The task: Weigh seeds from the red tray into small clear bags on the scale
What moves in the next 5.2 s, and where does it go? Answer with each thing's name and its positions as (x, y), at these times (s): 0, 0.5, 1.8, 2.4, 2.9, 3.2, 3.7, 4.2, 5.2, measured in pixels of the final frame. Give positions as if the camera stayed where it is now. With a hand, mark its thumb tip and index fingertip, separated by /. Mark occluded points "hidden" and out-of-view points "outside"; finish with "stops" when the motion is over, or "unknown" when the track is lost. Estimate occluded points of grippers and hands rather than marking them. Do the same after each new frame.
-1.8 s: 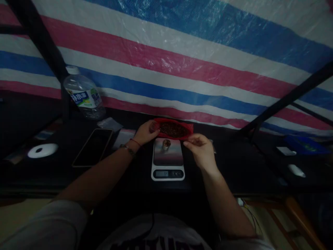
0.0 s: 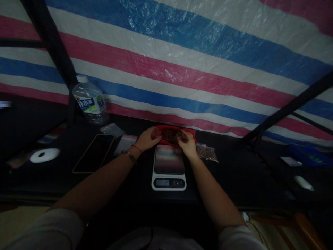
small clear measuring cup: (182, 137) (169, 150) stops
small clear zip bag: (155, 133) (155, 134) (156, 134) (156, 133) (156, 134) (155, 134) (155, 134) (155, 134) (149, 129)
left hand: (161, 137)/(160, 132) (160, 138)/(159, 132) (162, 139)/(161, 129) (161, 138)/(161, 130) (161, 138)/(160, 130) (161, 138)/(160, 130) (160, 138)/(160, 129) (160, 138)/(160, 130) (153, 130)/(152, 126)
right hand: (177, 139)/(179, 130) (171, 154)/(168, 140) (177, 145)/(172, 138) (174, 139)/(170, 136) (174, 137)/(170, 137) (175, 137)/(171, 137) (170, 146)/(165, 148) (170, 149)/(165, 150) (160, 147)/(159, 147)

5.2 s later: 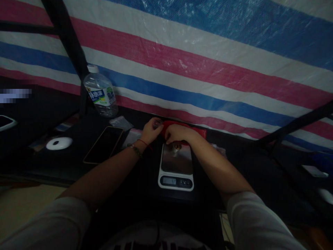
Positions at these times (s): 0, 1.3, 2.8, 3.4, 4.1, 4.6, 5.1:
small clear measuring cup: (177, 147) (177, 147) (180, 135) (179, 150) stops
small clear zip bag: (157, 124) (161, 127) (162, 133) (158, 140) (165, 130) (167, 133) (169, 133)
left hand: (162, 126)/(161, 121) (167, 131)/(166, 125) (170, 137)/(169, 133) (162, 127)/(169, 133) (167, 131)/(168, 126) (164, 125)/(162, 125) (164, 125)/(162, 126)
right hand: (168, 143)/(166, 143) (179, 152)/(178, 139) (179, 140)/(174, 131) (168, 136)/(165, 133) (171, 125)/(169, 126) (173, 126)/(171, 127) (172, 126)/(172, 127)

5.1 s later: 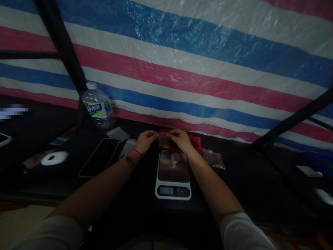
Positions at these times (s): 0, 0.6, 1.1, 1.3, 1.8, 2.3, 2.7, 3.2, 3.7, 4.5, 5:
small clear zip bag: (164, 142) (165, 142) (164, 144) (164, 144) (165, 144) (165, 143) (169, 147) (169, 149) (169, 150) (168, 150) (212, 149)
left hand: (159, 134)/(158, 135) (160, 136)/(160, 136) (162, 138)/(161, 138) (162, 139)/(162, 138) (162, 137)/(162, 137) (161, 136)/(161, 136) (164, 139)/(163, 137) (163, 140)/(164, 140) (164, 142)/(164, 141) (164, 141)/(164, 140) (156, 142)/(162, 139)
right hand: (168, 135)/(167, 136) (166, 136)/(166, 136) (164, 138)/(164, 139) (164, 138)/(164, 139) (164, 137)/(164, 138) (165, 136)/(162, 135) (165, 139)/(165, 140) (166, 141)/(165, 142) (165, 141)/(165, 143) (164, 139)/(163, 141) (213, 133)/(211, 135)

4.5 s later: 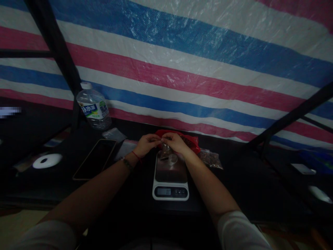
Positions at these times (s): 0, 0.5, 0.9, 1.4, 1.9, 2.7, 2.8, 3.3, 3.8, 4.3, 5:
small clear zip bag: (165, 151) (209, 149) (235, 164) (226, 163) stops
small clear zip bag: hidden (126, 150) (126, 150) (126, 150) (132, 147) (150, 139) (160, 140) (171, 146) (169, 145) (170, 145) (171, 143)
left hand: (162, 142)/(161, 140) (154, 143)/(159, 140) (156, 146)/(161, 146) (158, 147)/(163, 147) (138, 147)/(129, 145) (149, 145)/(151, 129) (159, 145)/(164, 131) (168, 146)/(175, 136) (173, 153)/(173, 135) (171, 151)/(173, 137) (158, 143)/(168, 133)
right hand: (161, 140)/(160, 142) (210, 133)/(208, 134) (229, 153)/(226, 147) (217, 161)/(220, 156) (219, 152)/(222, 142) (183, 144)/(179, 140) (178, 140)/(174, 137) (173, 144)/(170, 143) (174, 144)/(170, 145) (174, 147)/(170, 145) (173, 148)/(172, 139)

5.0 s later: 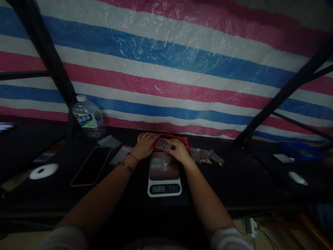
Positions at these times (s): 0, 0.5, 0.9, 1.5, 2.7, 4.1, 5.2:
small clear zip bag: (163, 144) (162, 142) (163, 142) (160, 148) (154, 146) (160, 147) (157, 143)
left hand: (151, 146)/(160, 136) (154, 141)/(153, 130) (154, 143)/(155, 134) (161, 152)/(159, 136) (155, 151)/(156, 145) (163, 152)/(163, 149) (162, 146)/(161, 142)
right hand: (165, 150)/(163, 141) (167, 146)/(162, 141) (165, 148)/(164, 138) (162, 152)/(160, 144) (160, 148)/(155, 146) (166, 147)/(162, 148) (161, 142)/(157, 140)

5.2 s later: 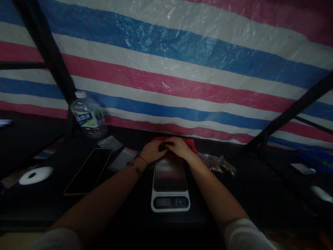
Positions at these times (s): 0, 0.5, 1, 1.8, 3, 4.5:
right hand: (167, 145)/(162, 143) (174, 142)/(168, 144) (169, 153)/(163, 150) unknown

